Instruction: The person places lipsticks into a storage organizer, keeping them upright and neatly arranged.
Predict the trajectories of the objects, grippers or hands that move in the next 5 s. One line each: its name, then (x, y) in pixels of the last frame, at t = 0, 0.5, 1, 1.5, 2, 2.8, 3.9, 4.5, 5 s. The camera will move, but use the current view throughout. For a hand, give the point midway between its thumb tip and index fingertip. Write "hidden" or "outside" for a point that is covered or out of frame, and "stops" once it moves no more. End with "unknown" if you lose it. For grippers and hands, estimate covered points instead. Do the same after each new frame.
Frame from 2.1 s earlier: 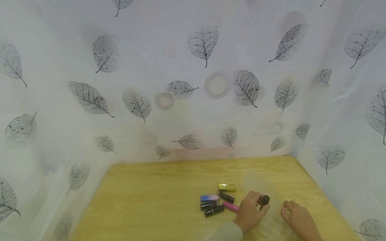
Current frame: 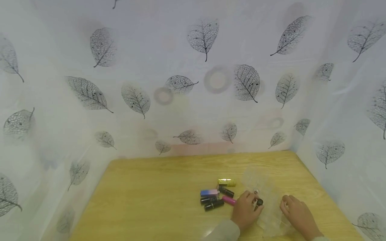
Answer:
glossy black lipstick: (214, 205) (214, 205) (214, 205) (214, 205) (214, 205) (214, 205) (222, 208) stops
left hand: (261, 203) (261, 203) (259, 200) (250, 197) (235, 202) (222, 203) (223, 206) (222, 208) (221, 209)

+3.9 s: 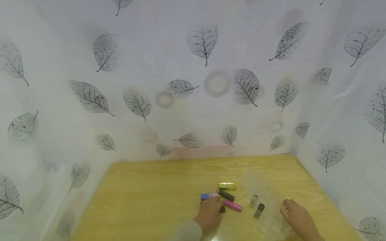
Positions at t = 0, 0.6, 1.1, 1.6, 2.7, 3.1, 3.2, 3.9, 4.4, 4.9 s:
glossy black lipstick: (221, 210) (222, 211) (222, 211) (222, 212) (223, 211) (223, 212) (223, 212) (224, 208) (225, 203) (228, 199)
left hand: (223, 209) (222, 212) (221, 213) (221, 213) (222, 213) (222, 214) (222, 214) (226, 209) (228, 206) (232, 199)

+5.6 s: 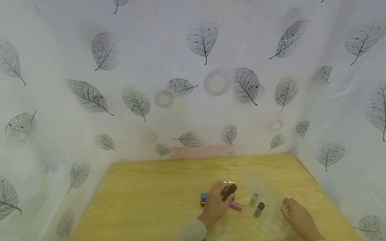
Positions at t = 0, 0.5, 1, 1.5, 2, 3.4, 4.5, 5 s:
glossy black lipstick: (229, 192) (233, 190) (239, 191) (247, 192) (257, 193) (268, 190) (266, 192) (267, 195)
left hand: (233, 191) (236, 187) (241, 186) (249, 187) (259, 187) (272, 189) (270, 192) (268, 196)

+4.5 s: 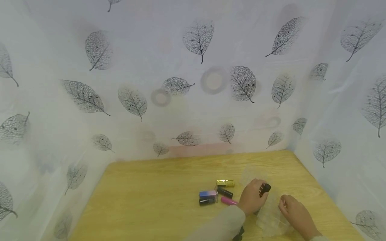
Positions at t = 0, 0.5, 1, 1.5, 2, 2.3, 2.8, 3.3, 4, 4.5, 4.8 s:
glossy black lipstick: (264, 190) (264, 192) (264, 196) stops
left hand: (268, 189) (266, 193) (266, 194) (267, 195) (268, 195) (266, 195) (257, 195) (249, 192) (242, 192) (238, 193) (237, 195)

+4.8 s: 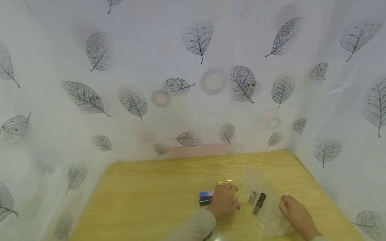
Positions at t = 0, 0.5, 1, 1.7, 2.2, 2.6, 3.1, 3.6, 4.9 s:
dark navy lipstick with silver end: (206, 202) (206, 202) (206, 202) (206, 202) (206, 202) (206, 202) (206, 202) (206, 202) (218, 203)
left hand: (237, 195) (230, 197) (227, 198) (224, 199) (222, 199) (219, 200) (216, 195) (215, 200) (215, 204)

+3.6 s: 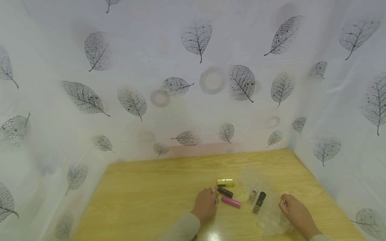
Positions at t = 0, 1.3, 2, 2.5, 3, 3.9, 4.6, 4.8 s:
dark navy lipstick with silver end: (217, 200) (217, 202) (218, 201) (218, 201) (218, 202) (219, 200) (225, 191) (227, 189)
left hand: (215, 199) (215, 203) (218, 203) (217, 204) (215, 205) (215, 202) (226, 193) (228, 191)

